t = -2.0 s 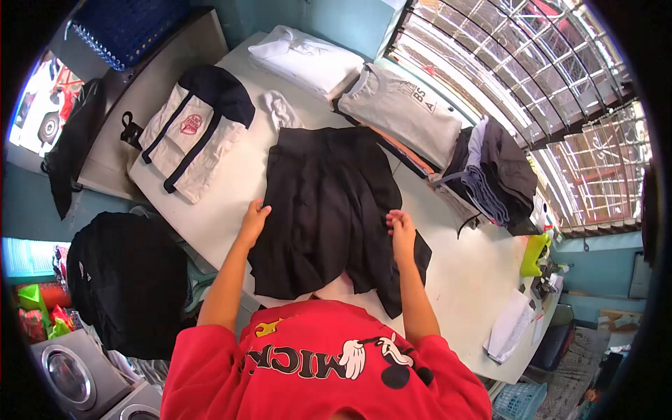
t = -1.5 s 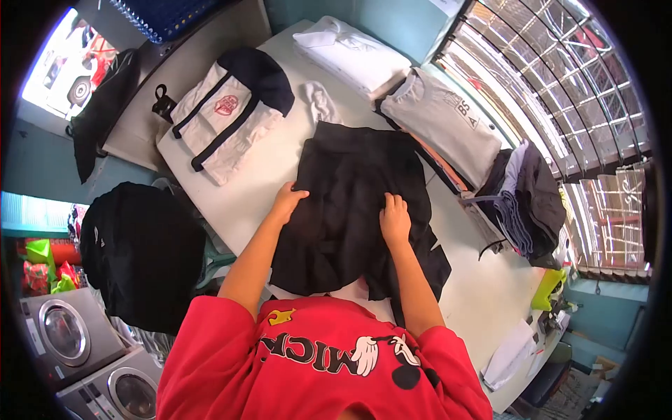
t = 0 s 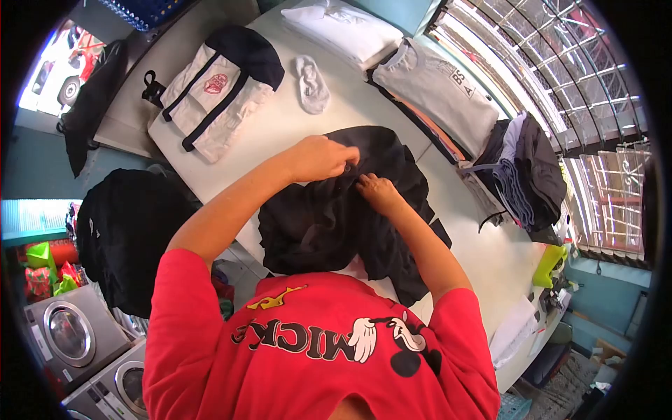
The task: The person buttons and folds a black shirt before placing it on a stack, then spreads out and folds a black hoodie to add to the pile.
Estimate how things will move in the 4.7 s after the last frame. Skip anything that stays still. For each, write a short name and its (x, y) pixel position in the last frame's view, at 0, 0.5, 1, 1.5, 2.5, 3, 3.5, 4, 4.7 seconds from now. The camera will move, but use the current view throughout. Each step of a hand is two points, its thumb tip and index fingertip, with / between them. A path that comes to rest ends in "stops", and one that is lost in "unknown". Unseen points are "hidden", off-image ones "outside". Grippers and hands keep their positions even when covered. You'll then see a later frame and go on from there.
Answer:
left hand: (343, 164)/(348, 161) (338, 169)/(342, 162) (330, 171)/(334, 166) (342, 175)/(347, 168) (345, 178)/(345, 174) (343, 181)/(346, 174) (344, 180)/(346, 169) (341, 180)/(347, 172) (343, 177)/(348, 175)
right hand: (367, 193)/(360, 189) (368, 169)/(360, 157) (388, 167)/(381, 157) (376, 193)/(370, 187) (353, 180)/(357, 169) (357, 180)/(359, 172) (357, 182)/(359, 176) (357, 183)/(358, 175) (352, 186)/(355, 177)

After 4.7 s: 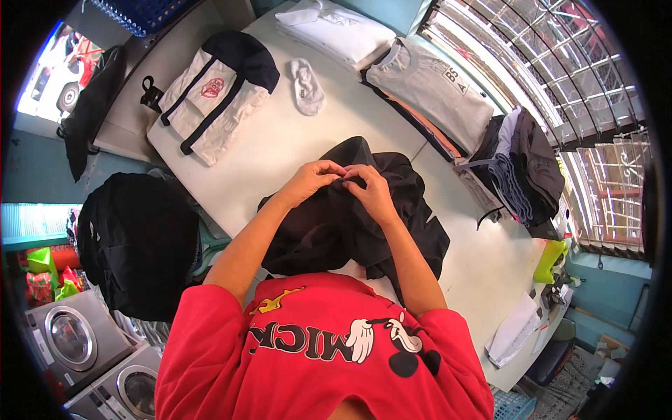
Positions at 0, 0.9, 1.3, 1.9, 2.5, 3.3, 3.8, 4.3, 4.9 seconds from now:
black button-up shirt: (352, 215) (350, 217) (352, 218) (349, 217) (321, 243) (303, 254) (310, 244) (331, 235) (335, 229)
left hand: (338, 176)/(343, 174) (340, 182)/(341, 180) (337, 182)/(340, 177) (339, 183)/(335, 166) (317, 212)/(310, 196) (295, 238)/(284, 216) (310, 218)/(299, 198) (318, 225)/(317, 206) (332, 182)/(329, 177)
right hand: (347, 185)/(349, 176) (349, 183)/(352, 176) (350, 181)/(354, 175) (353, 182)/(355, 177) (320, 212)/(320, 205) (311, 231)/(310, 226) (315, 256)/(312, 250) (337, 209)/(344, 193) (353, 197)/(348, 191)

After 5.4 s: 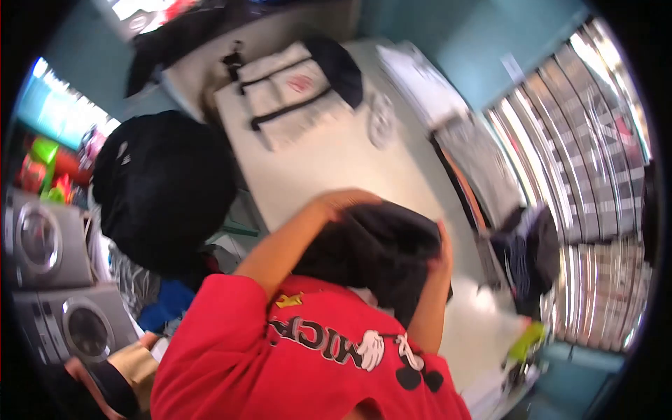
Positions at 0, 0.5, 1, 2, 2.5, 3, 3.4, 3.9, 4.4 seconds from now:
black button-up shirt: (373, 250) (380, 258) (385, 257) (408, 209) (544, 150) (530, 256) (459, 261) (400, 237) (399, 237)
left hand: (379, 201)/(387, 208) (369, 215)/(378, 215) (358, 224)/(365, 215) (357, 114)/(363, 103) (513, 8)/outside unknown
right hand: (438, 222)/(426, 221) (401, 236)/(400, 235) (417, 243)/(414, 239) (486, 205)/(496, 191) unknown

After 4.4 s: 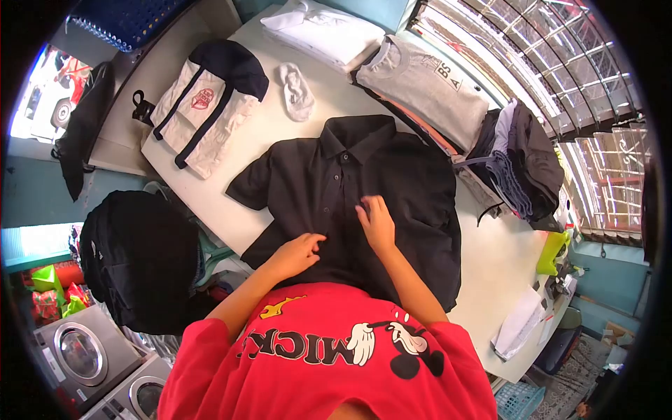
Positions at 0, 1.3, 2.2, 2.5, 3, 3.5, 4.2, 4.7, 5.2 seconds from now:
left hand: (312, 249)/(317, 237) (336, 180)/(334, 175) (339, 179)/(339, 178) (339, 178)/(340, 178) (342, 178)/(336, 177) (336, 177)/(332, 171) (328, 195)/(326, 188) (329, 211)/(328, 205) (332, 211)/(329, 207)
right hand: (358, 210)/(365, 203) (347, 179)/(354, 171) (348, 180)/(348, 178) (347, 181)/(347, 179) (352, 182)/(343, 179) (347, 178)/(344, 179) (346, 212)/(356, 206) (344, 216)/(349, 204) (345, 214)/(348, 214)

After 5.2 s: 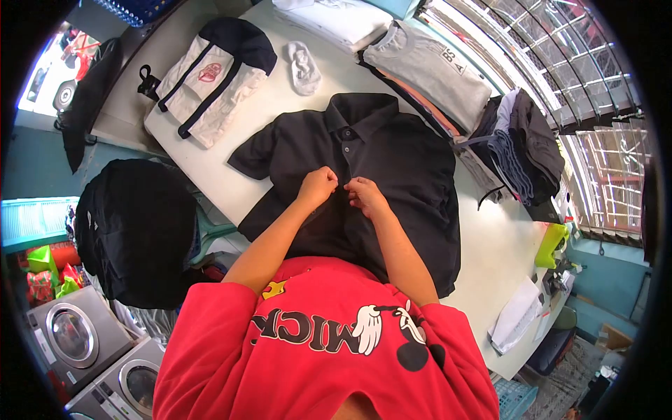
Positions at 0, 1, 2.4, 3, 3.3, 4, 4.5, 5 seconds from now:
black button-up shirt: (354, 189) (353, 190) (349, 182) (355, 182) (355, 178) (350, 178) (353, 197) (431, 108)
left hand: (333, 182)/(331, 179) (336, 183)/(336, 181) (340, 183)/(333, 171) (313, 142)/(310, 125) (302, 112)/(300, 100) (306, 123)/(305, 121) (292, 148)/(293, 137) (130, 55)/(153, 8)
right hand: (346, 185)/(349, 185) (346, 186)/(345, 185) (347, 180)/(345, 180) (369, 160)/(369, 159) (416, 117)/(417, 115) (416, 117)/(416, 114) (433, 142)/(439, 136) unknown

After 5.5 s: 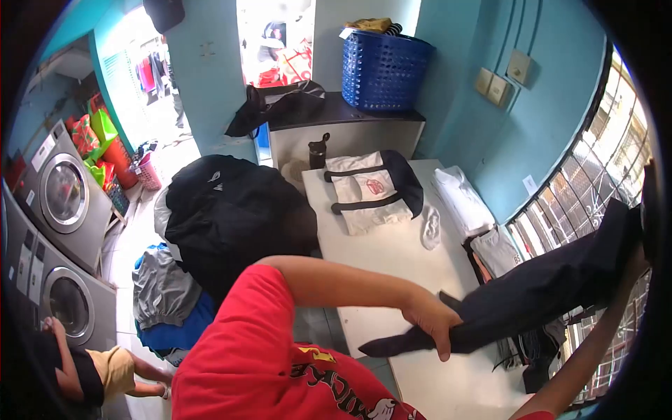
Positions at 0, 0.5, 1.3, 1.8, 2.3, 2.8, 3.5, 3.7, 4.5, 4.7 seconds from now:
black button-up shirt: (530, 294) (509, 315) (500, 372) (519, 307) (530, 283) (503, 277) (439, 318) (435, 317) (430, 320) (431, 321)
left hand: (454, 353)/(468, 342) (466, 321)/(490, 290) outside (474, 222)/(481, 214) (443, 66)/(451, 57) (452, 95)/(458, 87) (424, 287)/(428, 286) (422, 322)/(425, 321) (417, 332)/(422, 329) (419, 332)/(420, 329)

